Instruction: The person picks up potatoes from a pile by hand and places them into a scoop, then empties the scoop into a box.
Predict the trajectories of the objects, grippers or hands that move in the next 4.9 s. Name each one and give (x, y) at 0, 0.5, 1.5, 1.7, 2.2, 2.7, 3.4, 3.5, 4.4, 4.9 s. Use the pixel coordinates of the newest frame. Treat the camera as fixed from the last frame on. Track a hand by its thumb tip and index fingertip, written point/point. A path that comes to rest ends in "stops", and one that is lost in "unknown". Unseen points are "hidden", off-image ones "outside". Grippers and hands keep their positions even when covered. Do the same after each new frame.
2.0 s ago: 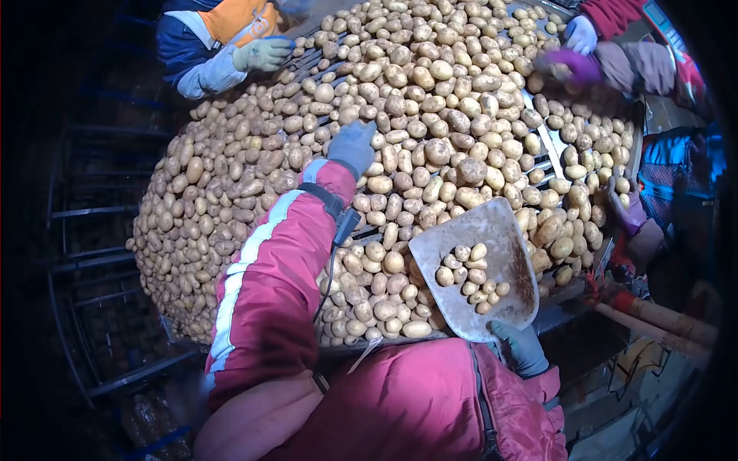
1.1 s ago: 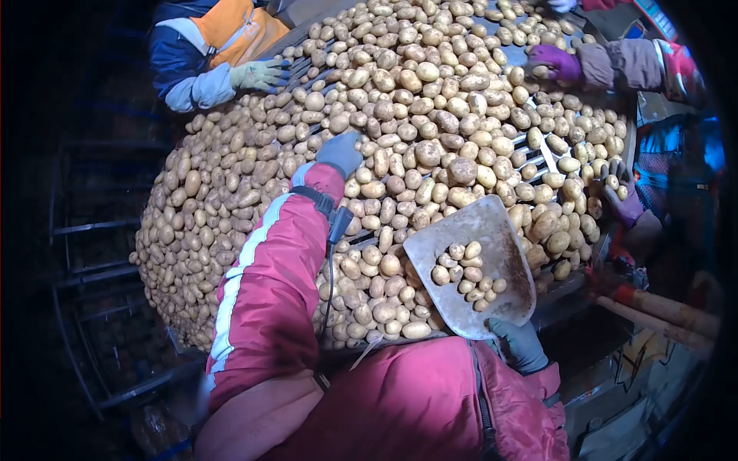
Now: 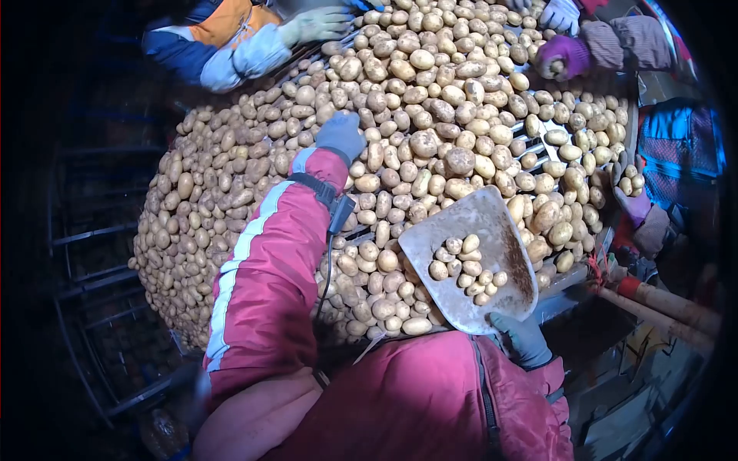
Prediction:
metal scoop: (469, 260) (469, 258) (483, 255) (487, 255) (484, 255) (476, 254) (472, 261) (479, 265) (480, 293) (480, 290)
pale brown potato: hidden hidden hidden hidden hidden hidden hidden hidden (424, 140) (519, 184)
left hand: (355, 134)/(353, 123) (371, 148)/(360, 134) (360, 220)/(356, 201) (338, 184)/(336, 171) (360, 166)/(358, 147) (368, 153)/(364, 141) (320, 233)/(298, 215) (346, 225)/(324, 204) (435, 157)/(433, 138) (524, 210)/(521, 180)
right hand: (493, 317)/(493, 297) (492, 319)/(492, 307) (488, 316)/(485, 313) (488, 315)/(487, 311) (488, 315)/(487, 309) (487, 316)/(488, 307) (486, 319)/(481, 321) (489, 323)/(485, 323) (486, 351)/(487, 333) (484, 346)/(483, 329)

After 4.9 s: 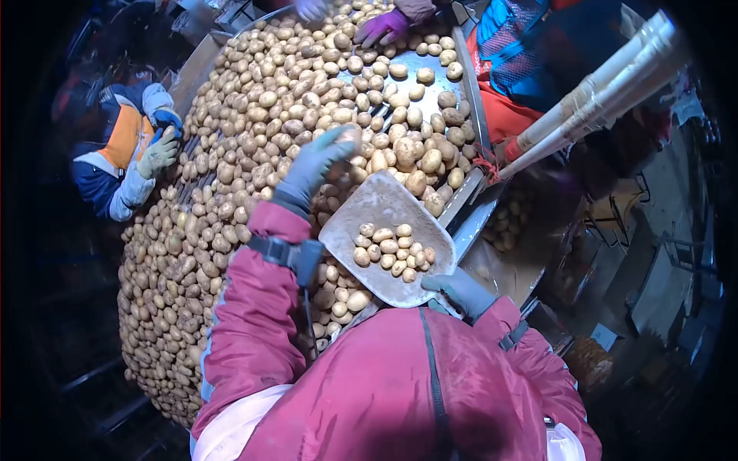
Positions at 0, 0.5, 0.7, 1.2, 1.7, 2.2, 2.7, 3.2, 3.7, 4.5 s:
metal scoop: (389, 240) (387, 240) (389, 229) (382, 203) (389, 180) (359, 200) (352, 229) (374, 244) (401, 258) (356, 223)
large blemished potato: hidden hidden hidden hidden hidden hidden hidden (268, 282) (437, 205) (499, 246)
left hand: (359, 149)/(356, 134) (288, 202)/(282, 186) (256, 281)/(239, 269) (309, 278)/(272, 276) (313, 191)/(270, 188) (265, 287)/(257, 278) (276, 291)/(262, 282) (272, 278)/(269, 272) (433, 220)/(440, 198) (500, 235)/(504, 230)
right hand: (423, 284)/(417, 273) (424, 276)/(421, 277) (426, 269)/(423, 273) (416, 244)/(414, 249) (419, 233)/(415, 231) (395, 246)/(392, 248) (393, 267)/(391, 266) (417, 280)/(420, 283) (419, 279)/(419, 289) (395, 278)/(395, 274)

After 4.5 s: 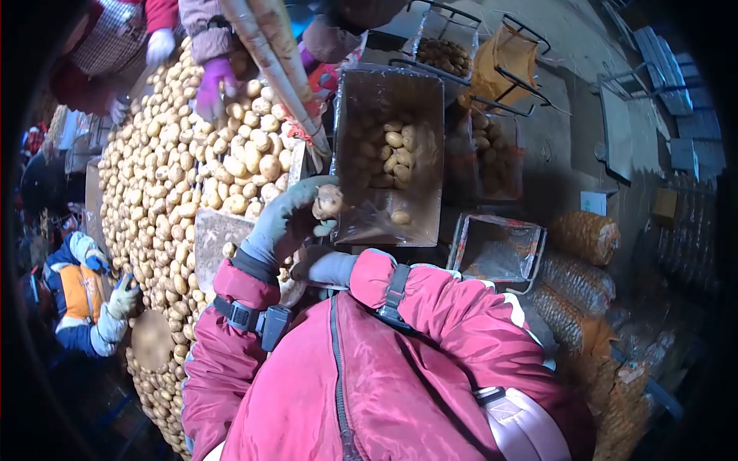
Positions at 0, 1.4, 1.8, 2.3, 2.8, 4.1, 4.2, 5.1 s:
metal scoop: (236, 251) (244, 227) (215, 214) (220, 238) (239, 252) (242, 259) (244, 257) (236, 256)
left hand: (313, 194)/(330, 181) (179, 299)/(174, 292) (224, 318)/(207, 321) (218, 314)/(212, 311) (213, 320)/(211, 317) (212, 315)/(209, 311) (209, 307)/(206, 303) (206, 317)/(196, 315)
right hand: (297, 277)/(299, 272) (286, 246)/(293, 250) (253, 235)/(262, 240) (252, 246)/(264, 250) (270, 259)/(273, 247) (273, 269)/(272, 252) (274, 265)/(276, 255) (269, 269)/(270, 255)

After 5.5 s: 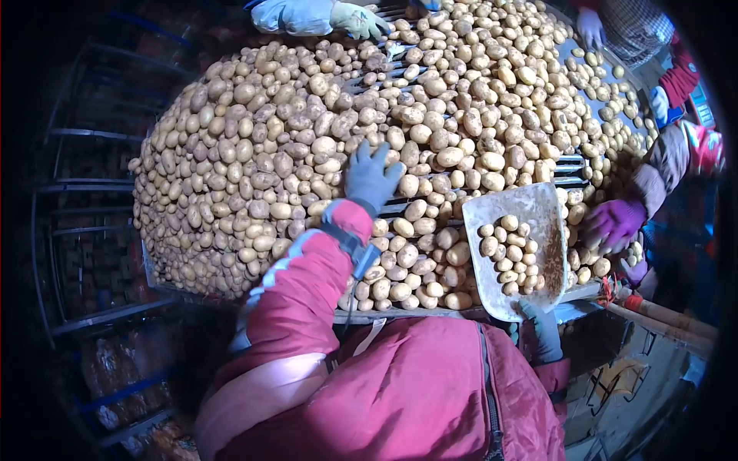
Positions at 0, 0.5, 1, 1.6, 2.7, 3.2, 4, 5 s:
metal scoop: (515, 250) (515, 246) (503, 239) (506, 235) (490, 242) (488, 246) (494, 245) (510, 218)
left hand: (395, 170)/(384, 149) (400, 155)/(393, 142) (331, 177)/(321, 162) (379, 218)/(362, 203) (372, 157)/(374, 150) (373, 153)/(375, 148) (396, 206)/(383, 191) (446, 233)/(439, 206)
right hand: (522, 305)/(520, 291) (522, 303)/(515, 296) (512, 297)/(509, 282) (519, 288)/(514, 282) (509, 295)/(506, 275) (501, 304)/(501, 284) (506, 303)/(507, 285) (513, 275)/(504, 278)

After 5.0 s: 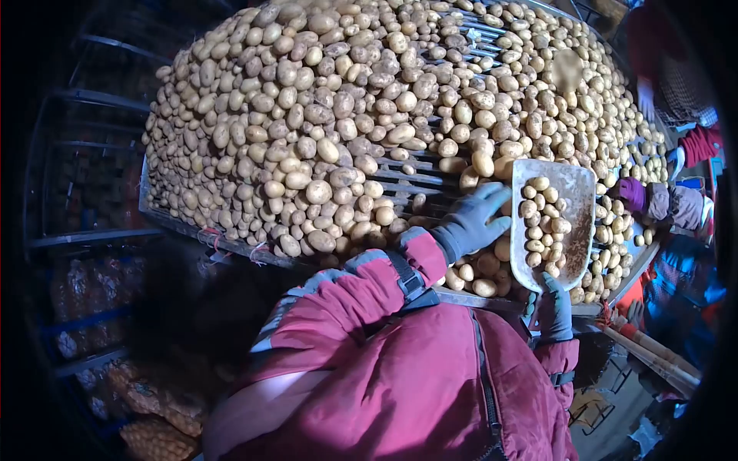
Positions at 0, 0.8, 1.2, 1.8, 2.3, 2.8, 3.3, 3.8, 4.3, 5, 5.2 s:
metal scoop: (552, 224) (547, 247) (536, 241) (536, 241) (563, 259) (574, 266) (577, 270) (554, 243) (529, 230) (517, 248) (512, 247)
left hand: (503, 220)/(502, 193) (437, 156)/(441, 138) (493, 158)/(496, 148) (360, 238)/(339, 215) (449, 200)/(431, 176) (401, 228)/(382, 206) (471, 204)/(456, 184) (397, 190)/(384, 170) (409, 205)/(408, 192) (393, 172)/(403, 161) (388, 180)/(397, 169)
right hand: (545, 276)/(534, 278) (541, 298)/(534, 294) (540, 296)/(543, 274) (539, 293)/(528, 293) (560, 309)/(549, 309) (571, 311)/(569, 295) (569, 318)/(563, 313) (551, 301)/(543, 287) (530, 291)/(527, 270) (520, 306)/(524, 282) (516, 302)/(520, 276)

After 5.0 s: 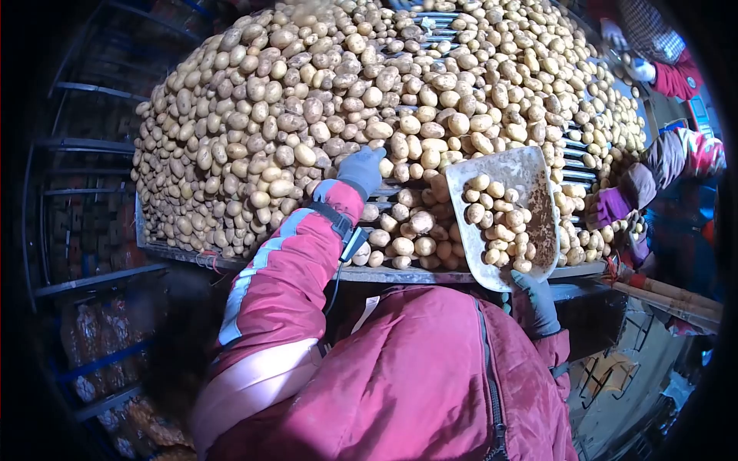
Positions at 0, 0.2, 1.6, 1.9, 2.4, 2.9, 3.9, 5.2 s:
metal scoop: (504, 217) (499, 216) (481, 211) (481, 211) (481, 211) (480, 210) (478, 210) (476, 206)
left hand: (373, 167)/(381, 155) (368, 175)/(376, 163) (408, 201)/(394, 163) (351, 195)/(345, 183) (335, 162)/(330, 151) (335, 156)/(334, 152) (328, 153)/(321, 148) (359, 224)/(358, 218)
right hand: (518, 273)/(518, 250) (512, 270)/(513, 245) (498, 267)/(489, 266) (501, 261)/(491, 262) (499, 263)/(488, 261) (492, 267)/(490, 249) (493, 268)/(491, 249) (496, 263)/(491, 255)

